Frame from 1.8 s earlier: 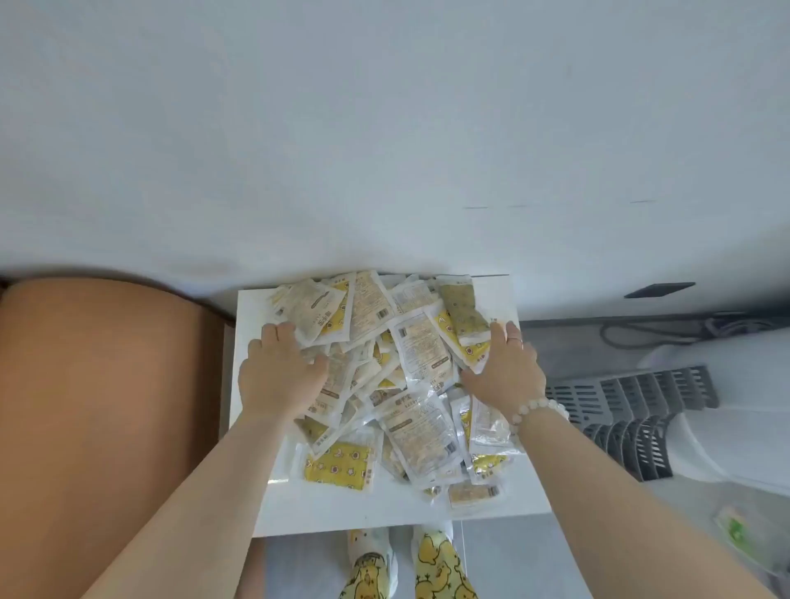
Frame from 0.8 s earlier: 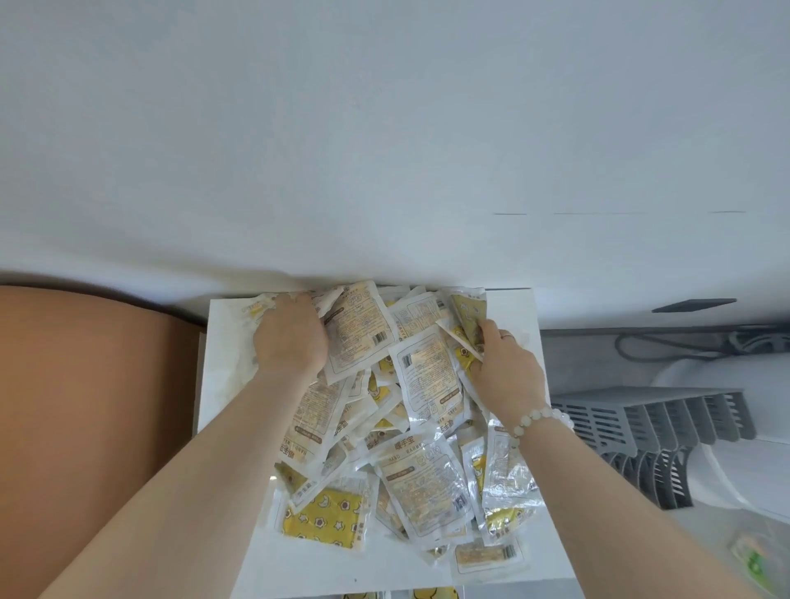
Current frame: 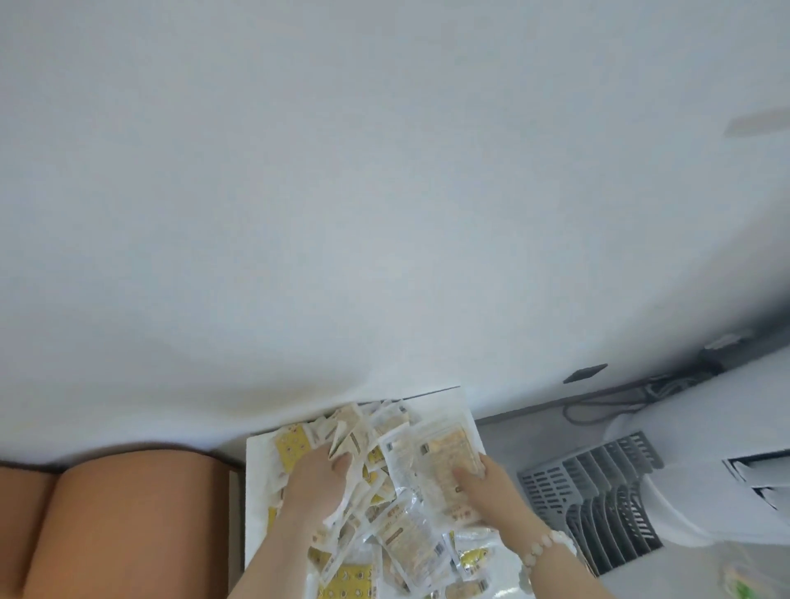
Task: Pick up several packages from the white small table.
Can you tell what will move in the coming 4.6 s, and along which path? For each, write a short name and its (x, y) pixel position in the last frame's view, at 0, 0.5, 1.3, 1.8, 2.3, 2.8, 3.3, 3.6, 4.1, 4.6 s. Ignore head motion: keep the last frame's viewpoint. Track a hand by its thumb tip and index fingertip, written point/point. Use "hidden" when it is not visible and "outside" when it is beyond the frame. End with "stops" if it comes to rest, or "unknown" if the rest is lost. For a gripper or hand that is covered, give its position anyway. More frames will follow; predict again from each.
bunch of beige-backed sachets: (343, 447) (445, 443) outside hidden hidden hidden hidden hidden hidden hidden
small bunch of beige-backed sachets: (447, 467) (534, 502) outside hidden hidden hidden hidden hidden hidden hidden
left hand: (345, 447)/(343, 466) (445, 433)/(403, 411) outside unknown
right hand: (452, 462)/(448, 456) (543, 505)/(538, 503) outside unknown

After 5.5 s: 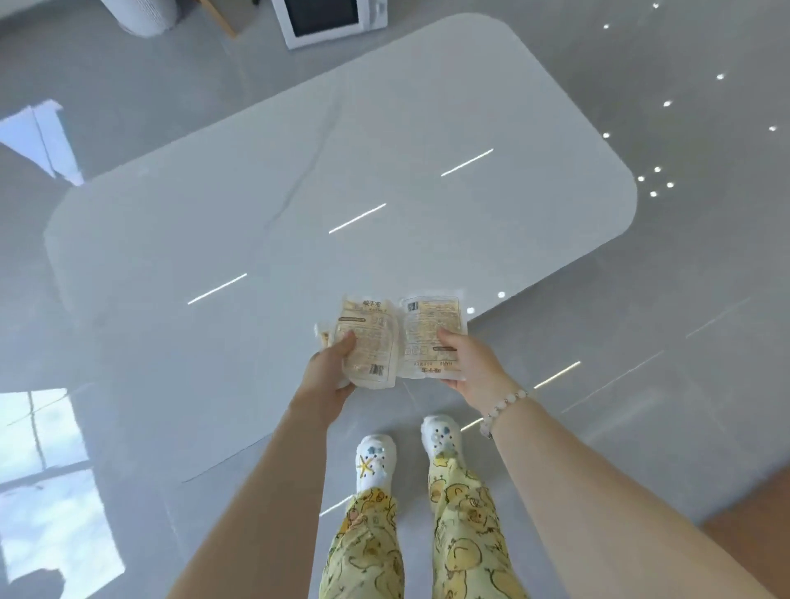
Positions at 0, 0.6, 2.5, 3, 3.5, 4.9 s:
bunch of beige-backed sachets: (365, 342) (354, 345) hidden hidden hidden (373, 414)
small bunch of beige-backed sachets: (433, 337) (393, 315) (418, 318) (418, 318) (418, 318) (409, 402)
right hand: (433, 330)/(430, 334) (400, 307)/(405, 300) unknown

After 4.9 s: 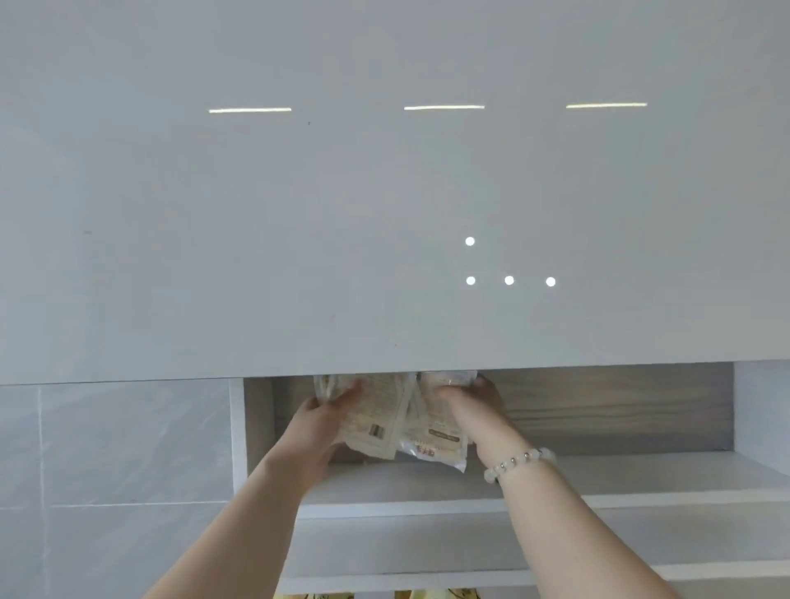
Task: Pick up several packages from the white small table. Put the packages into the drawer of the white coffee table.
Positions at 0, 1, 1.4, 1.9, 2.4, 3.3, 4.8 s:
bunch of beige-backed sachets: (370, 411) (353, 431) (353, 431) hidden hidden hidden hidden
small bunch of beige-backed sachets: (441, 417) (417, 434) (417, 434) hidden hidden hidden hidden
left hand: (365, 388)/(367, 392) (345, 446)/(327, 426) unknown
right hand: (436, 389)/(437, 386) (438, 460)/(445, 438) unknown

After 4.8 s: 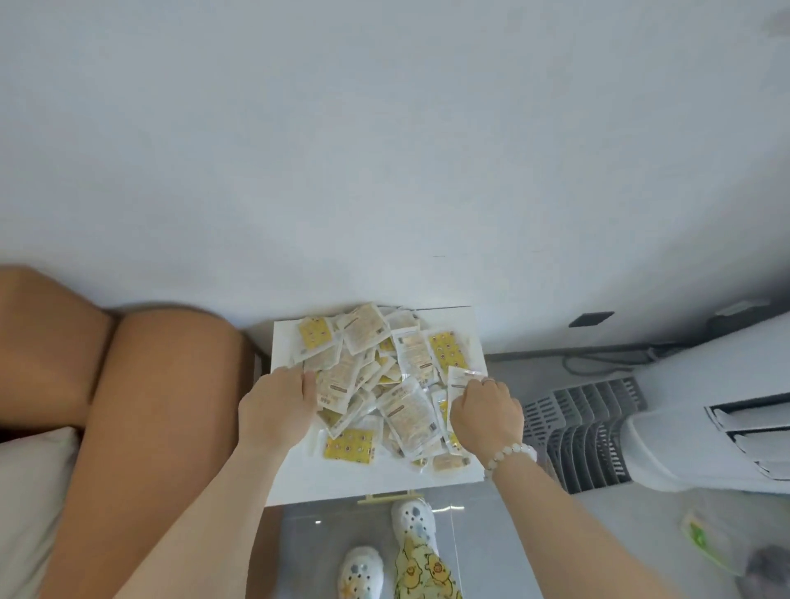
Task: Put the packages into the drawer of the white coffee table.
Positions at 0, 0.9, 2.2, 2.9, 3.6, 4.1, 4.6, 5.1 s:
bunch of sachets with yellow patterned front: (316, 340) (322, 336) (325, 328) (314, 345) (453, 355) (746, 517) outside hidden
bunch of clear-edged sachets: (462, 393) (461, 396) (465, 386) (461, 414) (555, 420) outside outside hidden
left hand: (302, 364)/(298, 394) (321, 374)/(329, 322) (329, 334)/(326, 317) (316, 353)/(304, 358) (467, 346)/(447, 338) (766, 528)/(757, 508) outside unknown
right hand: (465, 388)/(468, 389) (430, 412)/(472, 381) (462, 402)/(473, 385) (459, 415)/(468, 404) (565, 411)/(569, 398) outside outside unknown

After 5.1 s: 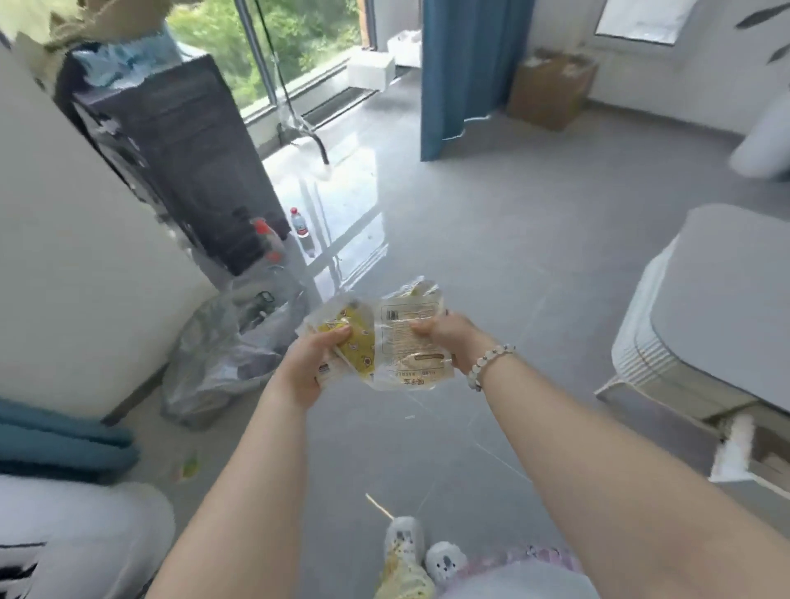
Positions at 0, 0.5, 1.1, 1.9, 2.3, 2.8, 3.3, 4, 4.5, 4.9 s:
bunch of sachets with yellow patterned front: (344, 337) (543, 323) outside outside outside outside outside outside outside outside
bunch of clear-edged sachets: (413, 337) (601, 368) outside outside outside outside outside outside outside outside
left hand: (351, 333)/(357, 328) (550, 322)/(556, 319) outside outside outside outside outside outside outside outside
right hand: (405, 329)/(411, 325) (604, 349)/(607, 360) outside outside outside outside outside outside outside outside

